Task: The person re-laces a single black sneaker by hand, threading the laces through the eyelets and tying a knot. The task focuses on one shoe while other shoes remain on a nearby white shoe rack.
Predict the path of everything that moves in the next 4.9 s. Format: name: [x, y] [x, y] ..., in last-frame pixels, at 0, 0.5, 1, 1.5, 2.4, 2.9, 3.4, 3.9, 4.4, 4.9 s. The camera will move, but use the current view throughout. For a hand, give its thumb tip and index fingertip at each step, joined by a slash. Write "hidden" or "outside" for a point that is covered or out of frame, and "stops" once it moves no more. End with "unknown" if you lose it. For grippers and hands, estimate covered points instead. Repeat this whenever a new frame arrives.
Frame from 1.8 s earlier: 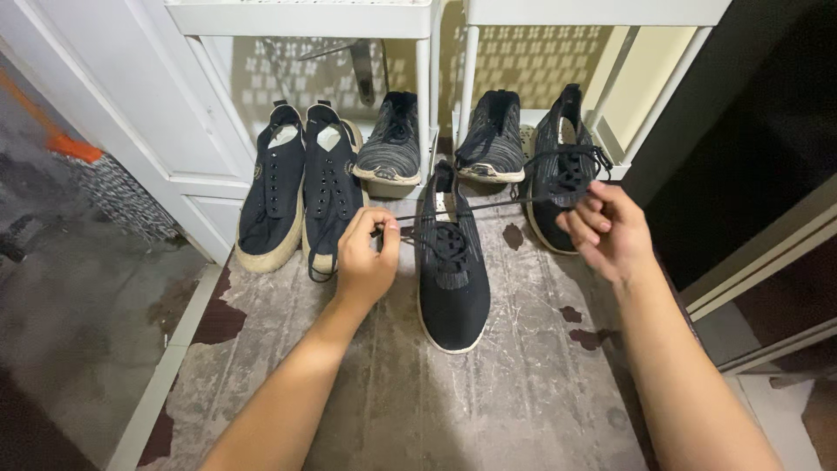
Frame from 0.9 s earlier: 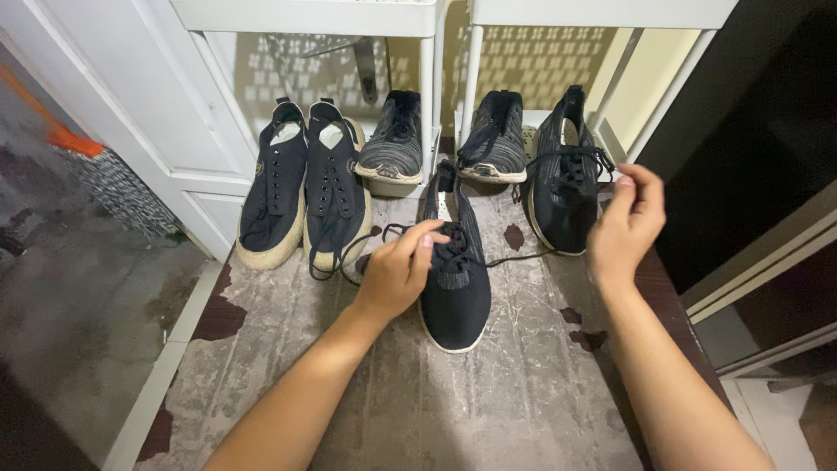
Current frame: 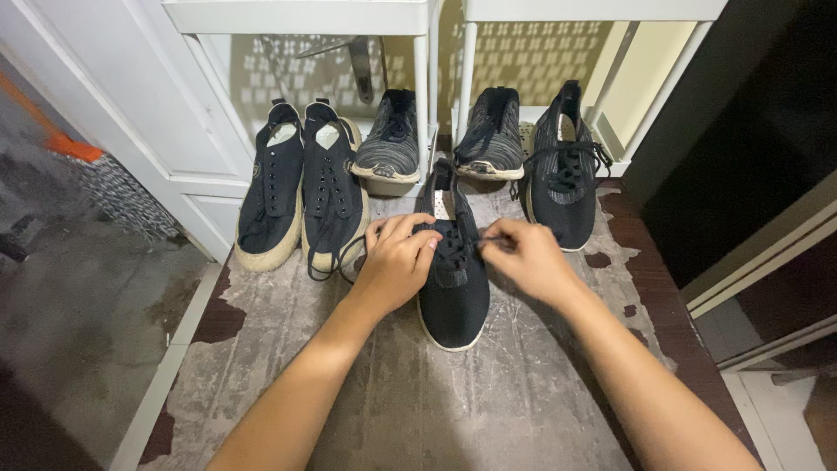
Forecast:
black shoelace: [455, 243] [458, 238] [444, 249] [440, 249] [440, 247] [440, 247] [439, 247] [435, 248] [434, 242] [441, 240]
left hand: [430, 243]/[436, 240] [431, 249]/[434, 241] [429, 246]/[430, 244] [428, 243]/[427, 241] [427, 243]/[428, 240] [428, 242]/[429, 240] [430, 243]/[429, 239] [428, 241]/[427, 237] [415, 225]/[416, 226] [366, 198]/[374, 200]
right hand: [483, 248]/[487, 241] [516, 215]/[505, 210] [454, 254]/[459, 244] [443, 255]/[449, 247] [443, 254]/[450, 249] [438, 262]/[447, 252] [442, 257]/[451, 260] [440, 252]/[443, 250] [436, 254]/[446, 243] [501, 238]/[498, 222]

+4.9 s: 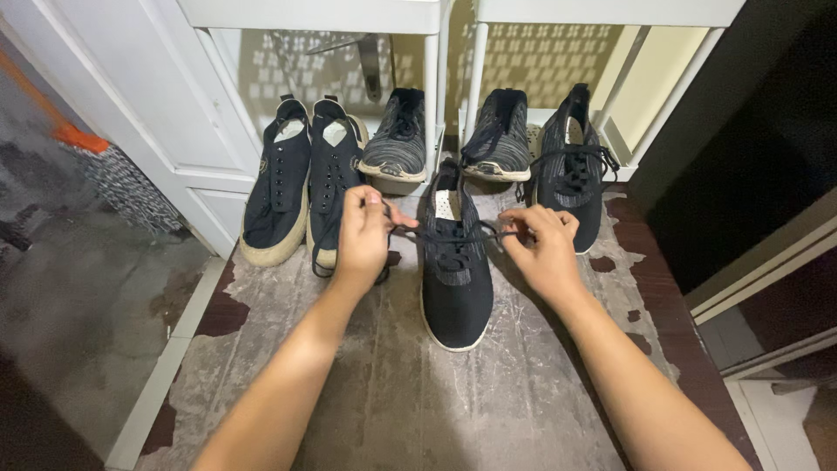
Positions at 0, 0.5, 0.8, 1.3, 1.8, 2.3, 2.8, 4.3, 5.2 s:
black shoelace: [447, 238] [436, 235] [446, 237] [446, 240] [429, 234] [409, 232] [411, 233] [441, 244] [441, 242]
left hand: [374, 195]/[381, 197] [309, 169]/[313, 170] [407, 224]/[399, 208] [405, 224]/[407, 223] [344, 189]/[353, 196] [279, 179]/[292, 181] [241, 182]/[259, 182] [416, 240]/[414, 228] [411, 247]/[402, 248]
right hand: [508, 238]/[505, 221] [522, 217]/[524, 214] [512, 216]/[515, 213] [486, 234]/[492, 221] [491, 239]/[488, 227] [474, 251]/[485, 215] [478, 258]/[463, 244] [475, 261]/[470, 248] [475, 260]/[470, 247]

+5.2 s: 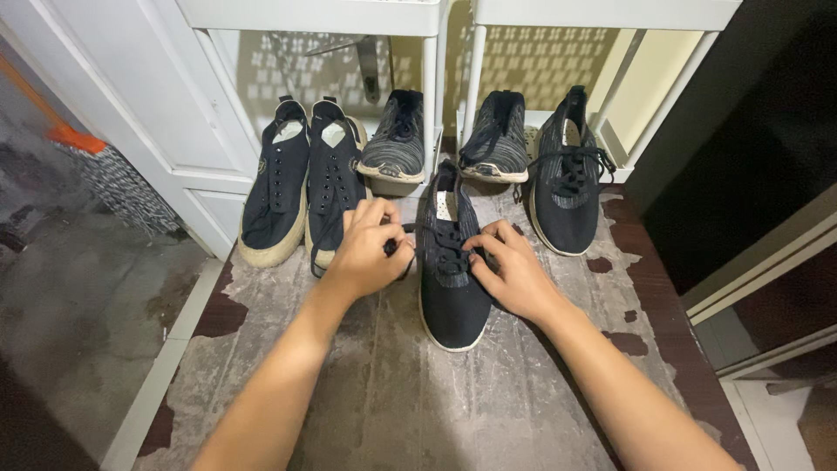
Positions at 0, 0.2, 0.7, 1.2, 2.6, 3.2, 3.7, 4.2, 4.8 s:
black shoelace: [439, 243] [439, 245] [432, 254] [442, 247] [438, 224] [431, 225] [442, 237] [448, 241] [445, 249]
left hand: [409, 248]/[400, 249] [414, 245]/[389, 255] [449, 259]/[441, 251] [434, 259]/[415, 257] [400, 222]/[393, 231] [295, 140]/[336, 132] [426, 208]/[431, 196] [437, 225]/[433, 224] [431, 221]/[429, 223]
right hand: [473, 261]/[468, 249] [472, 262]/[467, 247] [448, 268]/[453, 239] [473, 244]/[474, 234] [510, 217]/[507, 207] [493, 233]/[491, 226] [494, 237]/[485, 233] [477, 243]/[480, 214] [465, 252]/[468, 254]

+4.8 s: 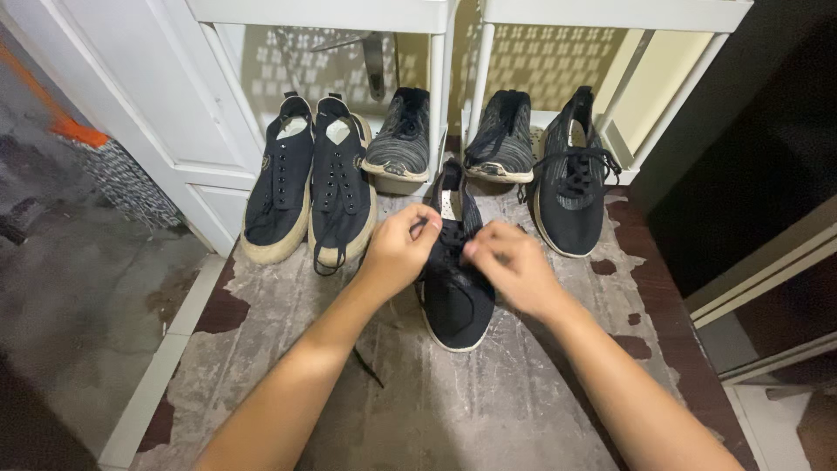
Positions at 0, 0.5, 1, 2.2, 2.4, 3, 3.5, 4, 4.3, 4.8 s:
black shoelace: [449, 249] [452, 251] [456, 254] [466, 244] [467, 244] [469, 241] stops
left hand: [436, 221]/[433, 222] [443, 223]/[439, 224] [448, 234]/[444, 231] [458, 249]/[454, 248] [458, 239]/[454, 237] [471, 246]/[463, 245] [470, 242]/[463, 242] [467, 240]/[463, 240] stops
right hand: [469, 252]/[472, 254] [467, 248]/[461, 235] [469, 253]/[466, 240] [478, 233]/[478, 233] [480, 234]/[479, 231] [484, 233]/[483, 230] [482, 236]/[478, 231] [481, 241]/[479, 234] [482, 237]/[481, 232] [498, 222]/[490, 224]

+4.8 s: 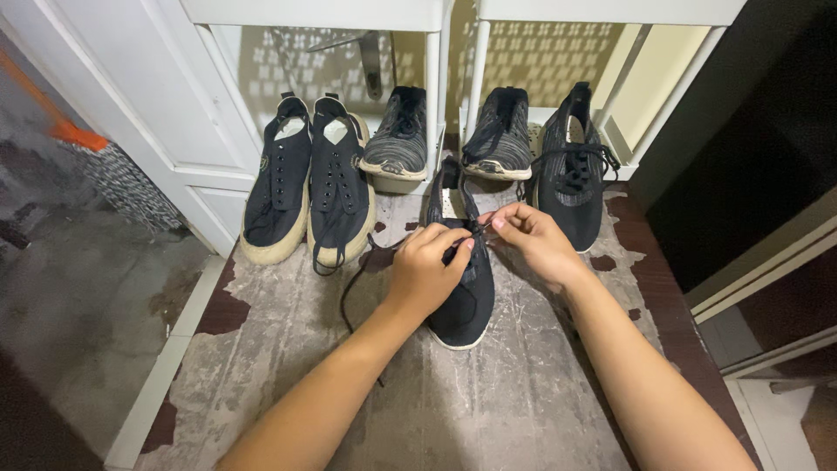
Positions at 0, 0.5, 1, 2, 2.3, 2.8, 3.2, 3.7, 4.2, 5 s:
left hand: [468, 242]/[465, 234] [452, 269]/[456, 249] [457, 275]/[451, 265] [432, 245]/[427, 270] [430, 241]/[440, 252] [440, 251]/[445, 242] [431, 235]/[434, 226] [435, 242]/[437, 236] [437, 237]/[433, 234] [435, 233]/[443, 219]
right hand: [497, 220]/[489, 221] [577, 190]/[572, 190] [623, 177]/[622, 178] [528, 211]/[531, 208] [549, 201]/[552, 201] [609, 192]/[608, 196] [541, 206]/[542, 185] [498, 231]/[500, 225] [569, 208]/[561, 193] [574, 191]/[573, 186]

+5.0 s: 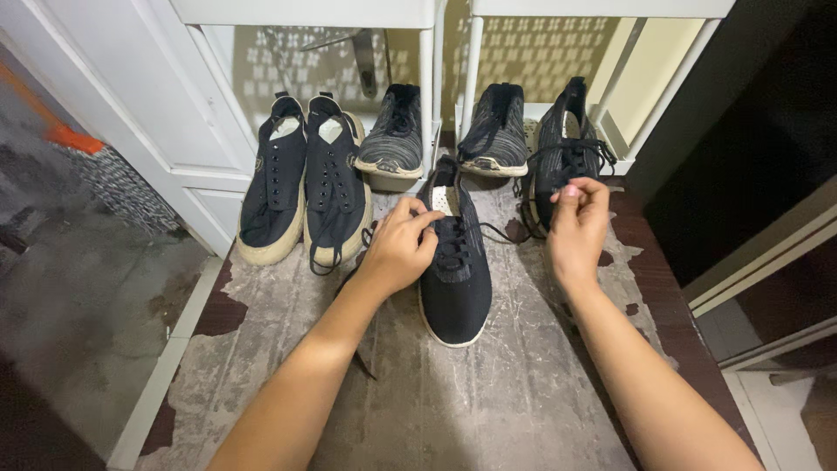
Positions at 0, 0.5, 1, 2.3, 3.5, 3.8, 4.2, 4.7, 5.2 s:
black shoelace: [456, 235] [457, 234] [453, 236] [440, 241] [435, 228] [433, 226] [438, 227] stops
left hand: [431, 231]/[439, 216] [436, 229]/[437, 221] [435, 226]/[433, 224] [430, 223]/[428, 220] [348, 182]/[353, 182] [312, 177]/[311, 175] [336, 183]/[332, 176] [419, 227]/[415, 218] [393, 212]/[394, 216]
right hand: [570, 186]/[569, 181] [549, 186]/[550, 184] [488, 218]/[491, 215] [441, 243]/[450, 241] [486, 221]/[478, 215] [498, 215]/[488, 207] [502, 211]/[489, 199] [492, 211]/[501, 188] [503, 209]/[500, 190]

